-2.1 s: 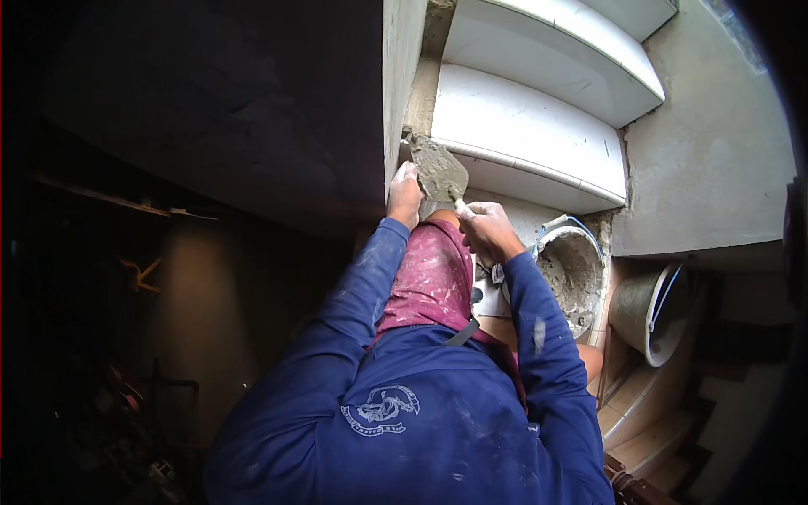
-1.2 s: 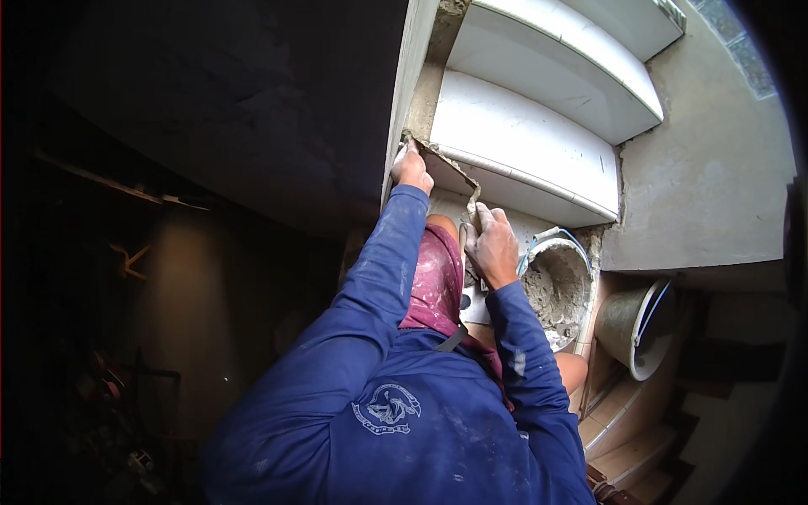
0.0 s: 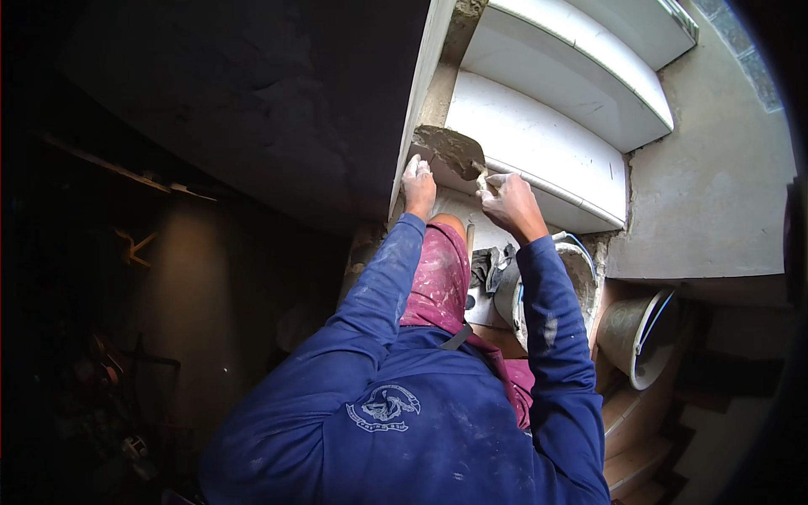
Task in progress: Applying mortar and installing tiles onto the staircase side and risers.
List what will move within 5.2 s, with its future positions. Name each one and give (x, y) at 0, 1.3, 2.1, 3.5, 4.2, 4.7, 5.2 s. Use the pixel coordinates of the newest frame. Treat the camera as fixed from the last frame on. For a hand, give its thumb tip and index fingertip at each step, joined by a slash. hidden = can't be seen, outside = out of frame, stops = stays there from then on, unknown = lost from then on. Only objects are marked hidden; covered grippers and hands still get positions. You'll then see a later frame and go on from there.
mortar trowel with wooden handle: (460, 157) (554, 308) (552, 313) (552, 313) (552, 313) (552, 313) hidden
left hand: (422, 161)/(418, 154) (461, 132)/(453, 122) (455, 124)/(431, 108) (424, 208)/(419, 202) (485, 166)/(476, 155) (558, 61)/(549, 54) unknown
right hand: (481, 190)/(485, 189) (555, 339)/(564, 333) (578, 372)/(590, 363) (582, 354)/(582, 356) (594, 333)/(593, 341) (575, 201)/(587, 193) (540, 161)/(557, 152)

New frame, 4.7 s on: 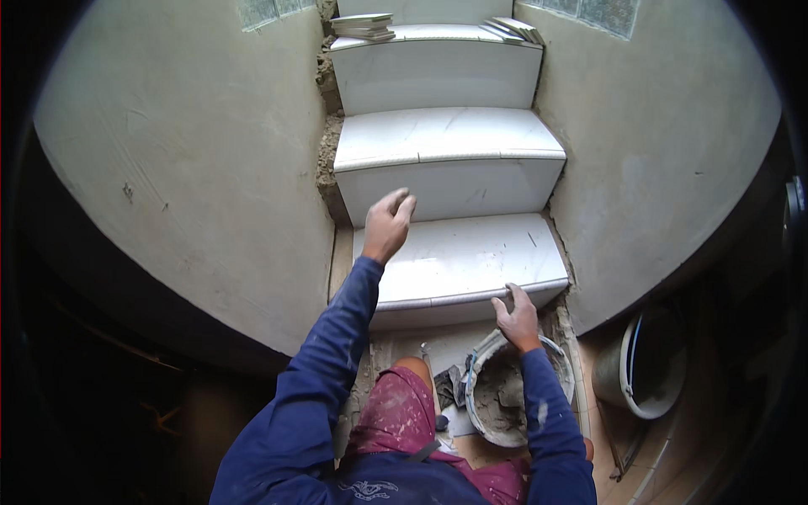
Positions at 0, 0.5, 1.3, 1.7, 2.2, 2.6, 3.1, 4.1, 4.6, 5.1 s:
narrow white tile strip: (361, 18) (376, 17) (363, 1) (473, 49) (499, 337) (470, 340) (438, 354) (435, 362) (403, 323) (342, 274)
left hand: (411, 198)/(408, 192) (373, 14)/(365, 5) outside outside (441, 393)/(445, 378) (426, 381)/(434, 370) (377, 365)/(386, 362) (400, 399)/(409, 384) (396, 366)/(398, 352) (348, 302)/(350, 296)
right hand: (498, 302)/(510, 287) (462, 278)/(476, 261) (463, 278)/(475, 260) (505, 231)/(495, 226) (503, 337)/(505, 315) (490, 335)/(490, 319) (497, 338)/(496, 324) (483, 331)/(477, 324) (416, 366)/(417, 350) (510, 360)/(511, 345)

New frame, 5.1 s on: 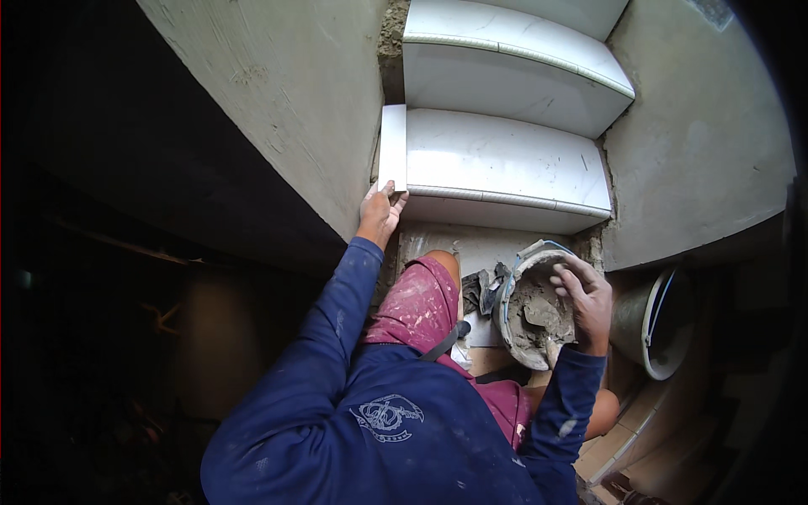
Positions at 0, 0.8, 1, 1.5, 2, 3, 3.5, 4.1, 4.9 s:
left hand: (390, 182)/(392, 175) (380, 184)/(378, 186) (380, 185)/(381, 188) (379, 177)/(385, 179) (380, 179)/(382, 179) (381, 180)/(388, 185) (388, 182)/(391, 185) (383, 181)/(388, 188) (380, 181)/(383, 183)
right hand: (564, 271)/(564, 256) (555, 294)/(557, 279) (553, 294)/(554, 279) (548, 294)/(549, 280) (544, 294)/(545, 279) (540, 292)/(541, 276) stops

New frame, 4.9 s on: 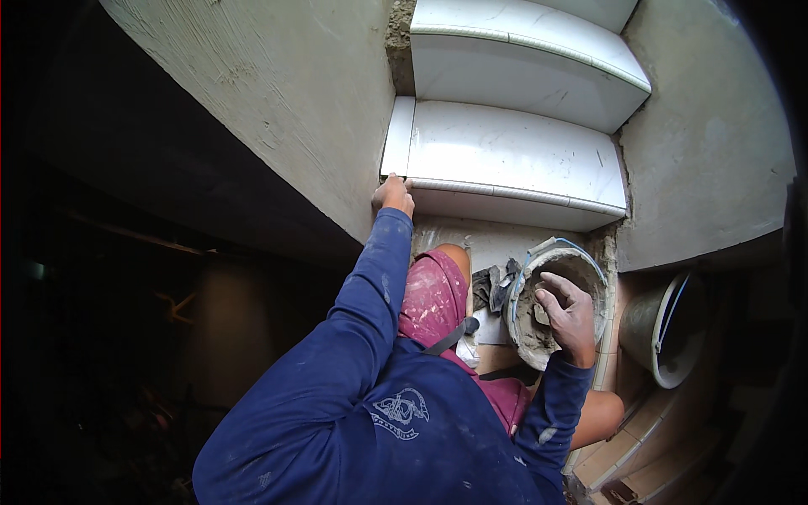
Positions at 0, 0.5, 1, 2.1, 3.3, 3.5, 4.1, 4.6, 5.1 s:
narrow white tile strip: (399, 136) (399, 136) (404, 134) (496, 166) (503, 159) stops
grey water bucket with blue handle: (664, 328) (664, 328) (664, 328) (664, 328) (664, 328) (664, 328) (695, 355) (717, 396) (722, 393)
left hand: (391, 174)/(394, 177) (404, 173)/(405, 182) (405, 162)/(409, 173) (480, 191)/(480, 199) (469, 293)/(462, 288) (460, 257)/(451, 259) (569, 285)/(567, 283) (518, 271)/(515, 270) (505, 258)/(501, 258)
right hand: (542, 293)/(545, 276) (541, 293)/(544, 277) (540, 293)/(542, 277) (530, 295)/(535, 282) (676, 398)/(671, 397) (676, 390)/(667, 382) (673, 414)/(673, 410) (703, 435)/(705, 430) (670, 341)/(678, 340)

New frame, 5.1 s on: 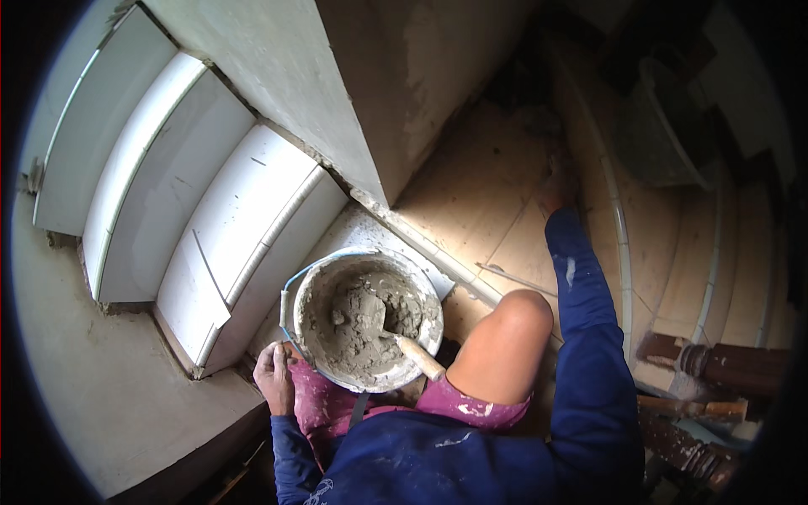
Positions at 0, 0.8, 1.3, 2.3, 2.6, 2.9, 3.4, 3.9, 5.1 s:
rubber mallet with wooden handle: (549, 141) hidden hidden (245, 301) (209, 298) (200, 324) (165, 285) (203, 312) (175, 283)
rusty putty knife: hidden hidden hidden (197, 358) (190, 334) (191, 340) (185, 335) stops
left hand: (279, 348)/(283, 345) (290, 424)/(295, 424) (285, 401)/(288, 397) (196, 355)/(199, 343) (185, 333)/(185, 327) (187, 332)/(186, 328) (181, 332)/(178, 324) (183, 332)/(181, 326) (180, 337)/(176, 330)
right hand: (545, 161)/(552, 148) (366, 173)/(367, 152) (533, 169)/(539, 150) (235, 374)/(217, 329) (192, 355)/(188, 327) (189, 350)/(198, 349) (154, 342)/(156, 327) (190, 343)/(200, 342) (156, 331)/(166, 333)

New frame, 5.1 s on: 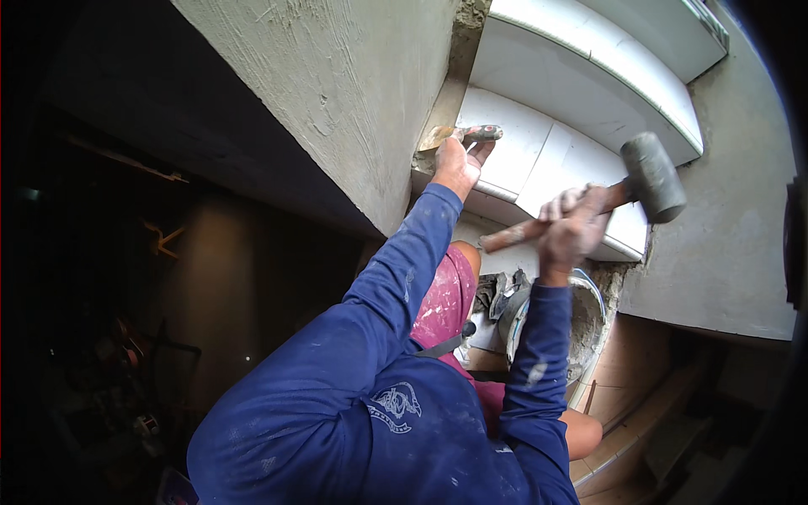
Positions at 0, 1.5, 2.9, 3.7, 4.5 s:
rubber mallet with wooden handle: (619, 196) (567, 183) (549, 186) (583, 231) (656, 439)
rusty putty knife: (460, 135) (461, 131) (462, 142) (532, 138) (675, 411)
left hand: (457, 130)/(470, 127) (459, 123)/(469, 125) (462, 136)/(471, 136) (540, 142)/(543, 138) (489, 250)/(485, 260)
right hand: (601, 190)/(583, 189) (554, 181)/(545, 196) (539, 186)/(527, 198) (560, 228)/(561, 233) (665, 428)/(663, 425)

